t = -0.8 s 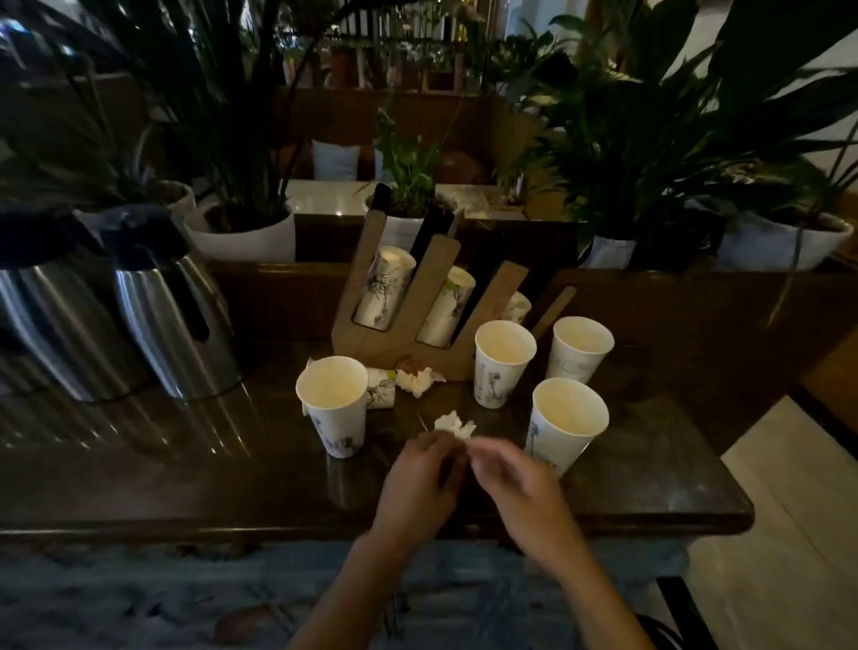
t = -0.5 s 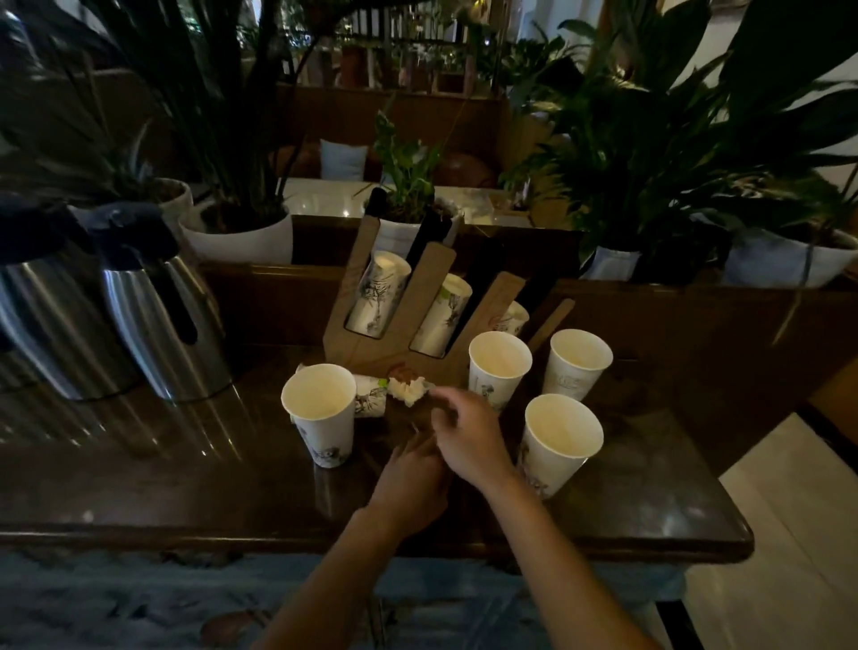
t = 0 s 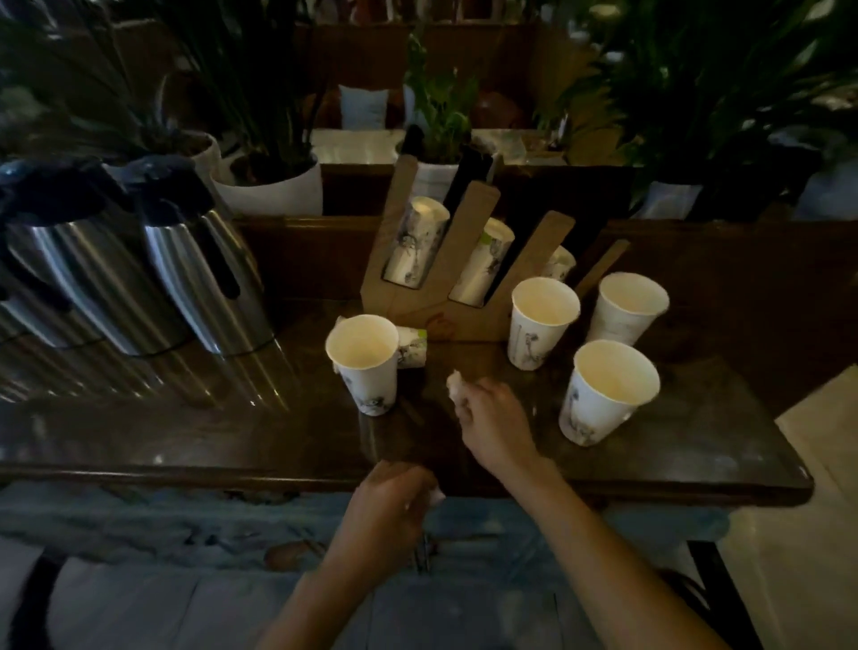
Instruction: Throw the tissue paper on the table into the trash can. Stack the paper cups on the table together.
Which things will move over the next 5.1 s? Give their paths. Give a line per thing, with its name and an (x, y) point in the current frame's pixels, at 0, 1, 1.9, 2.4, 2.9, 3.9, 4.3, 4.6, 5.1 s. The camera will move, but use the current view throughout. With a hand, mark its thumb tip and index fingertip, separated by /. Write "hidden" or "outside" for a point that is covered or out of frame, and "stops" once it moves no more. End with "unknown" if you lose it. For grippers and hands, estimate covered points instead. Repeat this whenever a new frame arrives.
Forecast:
crumpled white tissue: (436, 497) (744, 626) hidden hidden hidden hidden hidden hidden hidden
crumpled white tissue: (456, 387) outside hidden hidden hidden hidden hidden hidden hidden
white printed paper cup: (367, 365) (367, 365) (367, 365) (367, 365) (367, 365) (314, 381) (407, 360) (420, 372) (431, 364)
white paper cup with blue-green base: (408, 347) (408, 347) (408, 347) (408, 347) (408, 347) (365, 331) (446, 262) (432, 319) (438, 339)
left hand: (428, 493)/(436, 494) (721, 628)/(725, 631) outside unknown
right hand: (460, 407)/(457, 396) (767, 631)/outside outside unknown

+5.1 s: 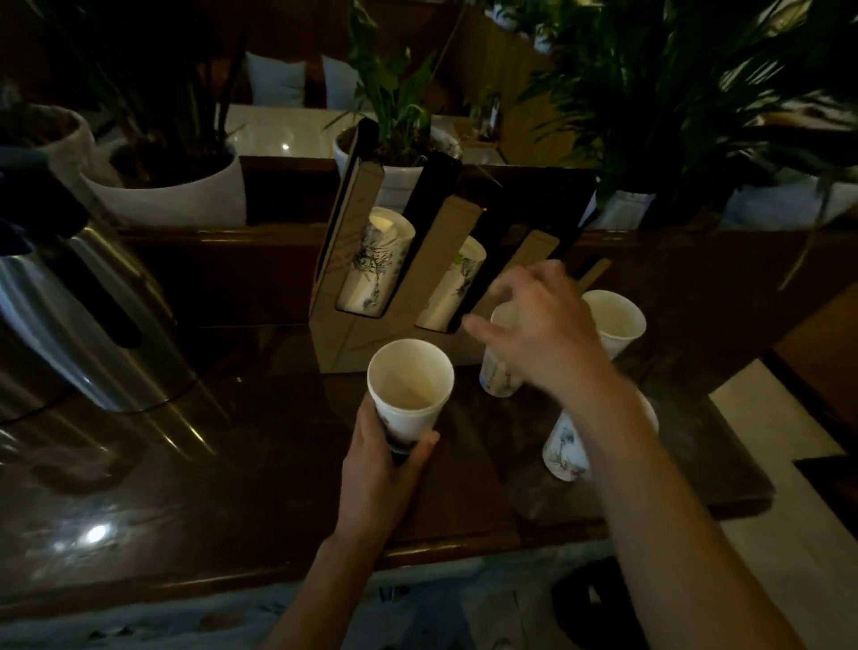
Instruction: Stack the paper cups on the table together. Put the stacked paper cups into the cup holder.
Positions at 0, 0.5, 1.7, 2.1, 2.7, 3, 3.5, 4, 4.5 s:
white printed paper cup: (408, 413) (418, 410) (432, 417) (458, 408) (456, 413) (466, 402) (466, 403) (462, 408) (423, 356)
white printed paper cup: (501, 355) (512, 283) (444, 375) (471, 372) hidden hidden hidden hidden hidden
white printed paper cup: (576, 444) (576, 444) (581, 416) (557, 287) (466, 359) (480, 356) (480, 355) hidden hidden
white paper cup with blue-green base: (610, 323) (610, 323) (610, 323) (610, 323) (610, 323) (610, 323) (605, 343) (501, 327) hidden
left hand: (436, 441)/(384, 381) (446, 439)/(388, 377) (468, 443)/(421, 372) (493, 430)/(446, 368) (508, 421)/(464, 359) (511, 422)/(465, 358) (512, 420)/(467, 356) (505, 419)/(461, 360) (439, 400)/(370, 356)
right hand: (462, 318)/(489, 297) (484, 277)/(513, 199) (596, 444)/(555, 365) (562, 272)/(554, 186) (440, 365)/(464, 300) (573, 261)/(579, 263) (589, 305)/(605, 270) (461, 323)/(470, 263) (482, 378)/(499, 321)

